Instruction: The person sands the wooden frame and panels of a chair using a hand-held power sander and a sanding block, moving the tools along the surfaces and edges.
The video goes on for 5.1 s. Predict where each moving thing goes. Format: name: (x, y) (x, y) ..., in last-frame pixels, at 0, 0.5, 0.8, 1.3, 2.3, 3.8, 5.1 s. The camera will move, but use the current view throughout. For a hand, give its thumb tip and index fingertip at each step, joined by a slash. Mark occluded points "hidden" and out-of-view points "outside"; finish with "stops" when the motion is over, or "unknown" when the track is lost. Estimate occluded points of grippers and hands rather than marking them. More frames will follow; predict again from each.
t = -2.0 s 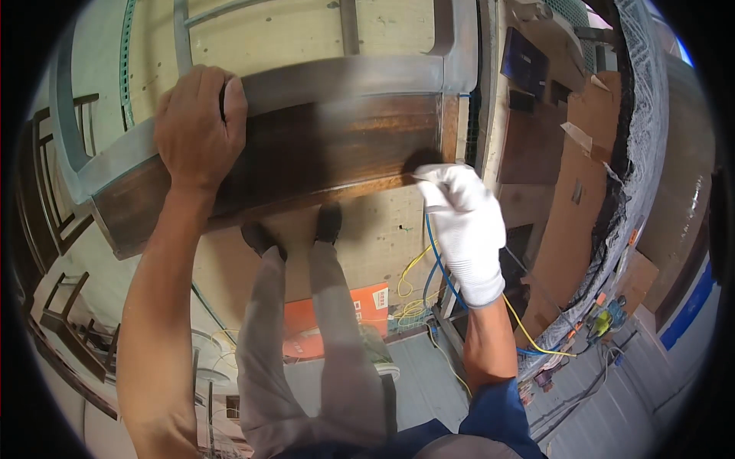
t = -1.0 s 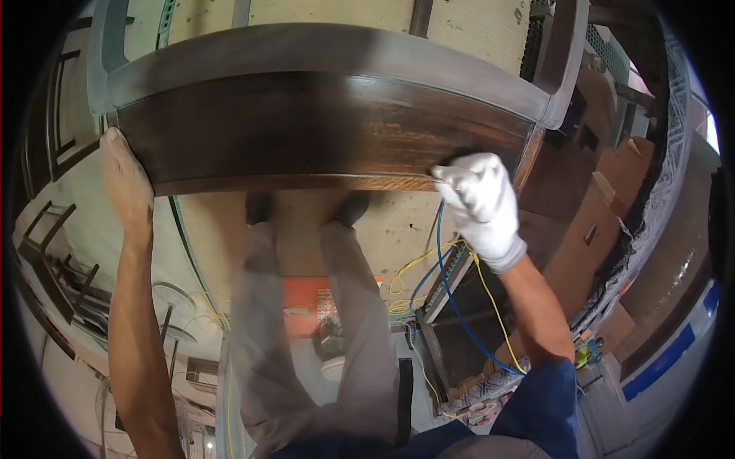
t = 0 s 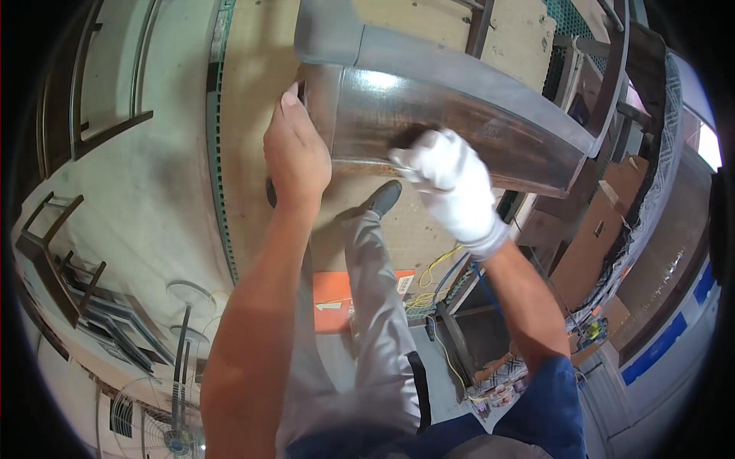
small folded sandpaper piece: (396, 157) (365, 110) (349, 105) (338, 119) (335, 134) (423, 84) (391, 53)
left hand: (289, 95)/(299, 84) (283, 95)/(300, 88) (283, 64)/(274, 39) outside/(366, 6) (391, 9)/(362, 14) (312, 85)/(305, 89) (326, 44)/(305, 21)
right hand: (417, 168)/(401, 160) (362, 121)/(374, 121) (341, 108)/(352, 126) (332, 125)/(345, 123) (330, 128)/(337, 143) (429, 89)/(428, 74) (422, 71)/(427, 67)

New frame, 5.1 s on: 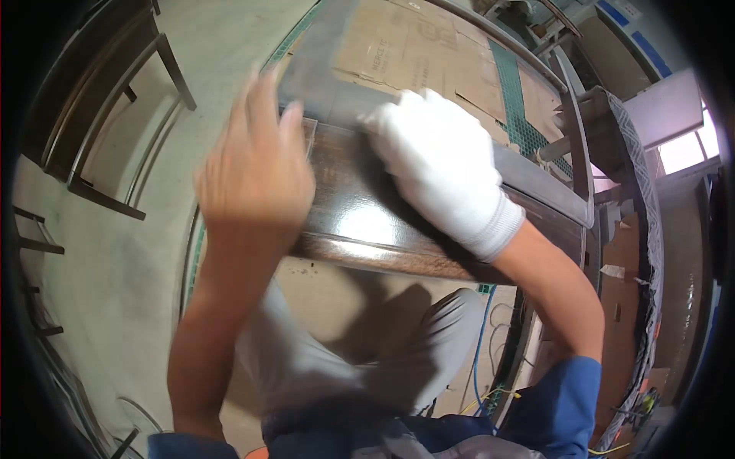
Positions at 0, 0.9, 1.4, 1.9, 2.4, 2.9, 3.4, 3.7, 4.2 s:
small folded sandpaper piece: (365, 120) hidden hidden hidden (461, 155) (452, 143) (444, 132) (441, 123) (442, 122)
left hand: (301, 100)/(287, 81) (349, 56)/(353, 52) (356, 58)/(357, 60) (338, 46)/(344, 49) (333, 38)/(324, 52) (336, 29)/(326, 46) (431, 139)/(467, 109) (432, 121)/(446, 115) (435, 121)/(452, 125)
right hand: (398, 139)/(403, 134) (360, 131)/(368, 120) (361, 129)/(360, 115) (399, 147)/(383, 128) (470, 169)/(459, 149) (508, 186)/(503, 177) (516, 166)/(522, 132) (579, 226)/(585, 216) (569, 230)/(582, 217)

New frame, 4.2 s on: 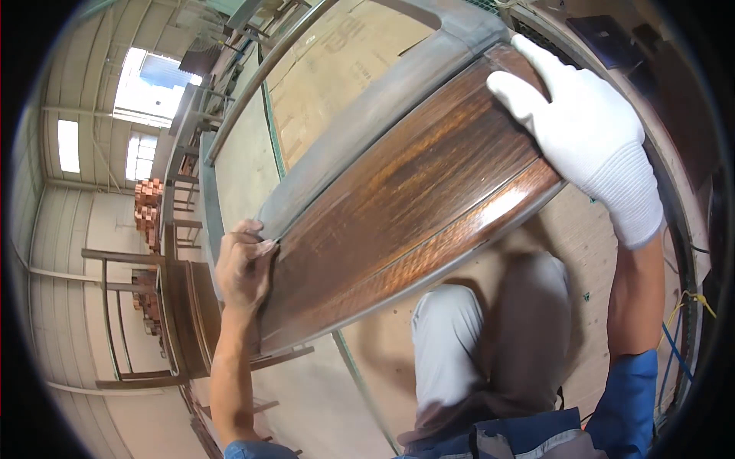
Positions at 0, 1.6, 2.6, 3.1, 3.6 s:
small folded sandpaper piece: (269, 243) (421, 53) (358, 92) (336, 139) (305, 176)
left hand: (273, 240)/(268, 242) (419, 68)/(424, 62) (353, 111)/(352, 100) (316, 156)/(316, 155) (302, 177)/(302, 170)
right hand: (522, 104)/(519, 55) (537, 84)/(536, 56) (519, 84)/(522, 65) (537, 98)/(530, 71) (534, 94)/(532, 71)

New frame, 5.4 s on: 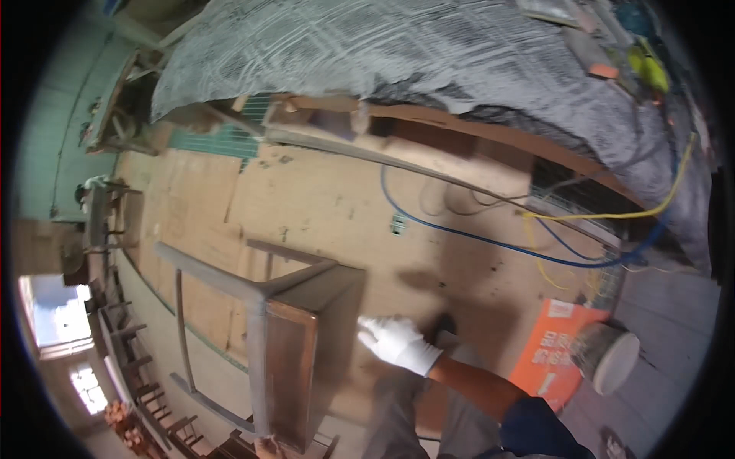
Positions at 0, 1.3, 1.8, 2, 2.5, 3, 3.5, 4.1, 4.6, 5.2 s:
green and black power sander: (647, 69) (633, 98) (603, 264) (412, 327) (332, 294) (320, 292) (323, 291) (330, 289) (327, 290) (301, 274)
left hand: (271, 434)/(271, 433) (432, 389)/(430, 388) (343, 391)/(331, 385) (299, 388)/(283, 394) (290, 381)/(274, 398) (288, 382)/(273, 399) (289, 383)/(273, 399) (289, 384)/(274, 400) (289, 384)/(274, 400) (283, 383)/(270, 399)
right hand: (361, 342)/(363, 326) (637, 73)/(648, 68) (616, 297)/(610, 212) (417, 356)/(373, 344) (338, 308)/(311, 331) (318, 296)/(298, 320) (323, 298)/(302, 323) (329, 298)/(308, 323) (323, 297)/(306, 321) (321, 283)/(285, 304)

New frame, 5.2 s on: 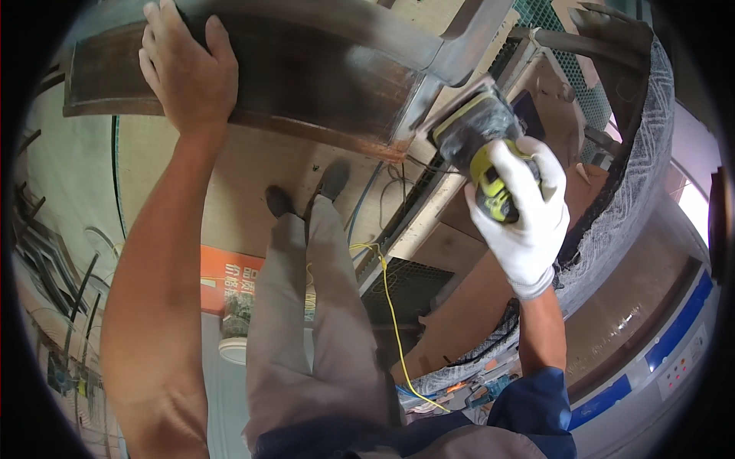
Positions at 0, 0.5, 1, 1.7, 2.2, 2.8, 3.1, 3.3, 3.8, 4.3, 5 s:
green and black power sander: (485, 147) (460, 146) (450, 145) (463, 152) (465, 138) (460, 148) (496, 146) (458, 179) (463, 134) (471, 133) (465, 142)
left hand: (215, 15)/outside (210, 17)/outside (208, 16)/outside (207, 6)/outside (191, 11)/(148, 0) (261, 23)/(199, 12) (251, 30)/(191, 19) (253, 39)/(194, 25) (253, 43)/(189, 31) (257, 44)/(196, 30) (268, 48)/(213, 25)
right hand: (479, 193)/(487, 151) (465, 183)/(460, 145) (463, 179)/(456, 141) (459, 186)/(467, 164) (456, 169)/(476, 154) (449, 176)/(466, 168) (475, 177)/(519, 153) (460, 207)/(474, 187) (467, 159)/(478, 149) (475, 168)/(477, 152) (466, 179)/(461, 138)

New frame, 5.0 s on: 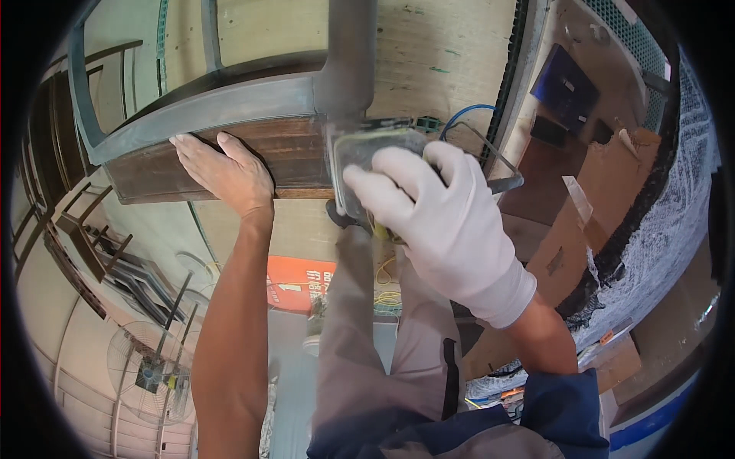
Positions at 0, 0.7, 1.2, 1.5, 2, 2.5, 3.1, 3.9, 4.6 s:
green and black power sander: (380, 172) (366, 198) (355, 191) (366, 200) (396, 178) (359, 256) (261, 223) (306, 234) (283, 227)
left hand: (222, 134)/(180, 133) (230, 128)/(186, 129) (235, 124)/(188, 128) (234, 121)/(187, 125) (221, 127)/(179, 129) (229, 136)/(184, 133) (236, 250)/(238, 199) (278, 231)/(279, 191) (252, 227)/(249, 182)
right hand: (401, 209)/(361, 175) (390, 227)/(346, 189) (381, 221)/(342, 183) (396, 225)/(354, 186) (423, 208)/(402, 178) (367, 296)/(379, 241) (240, 247)/(246, 211) (269, 250)/(269, 224) (239, 241)/(235, 217)

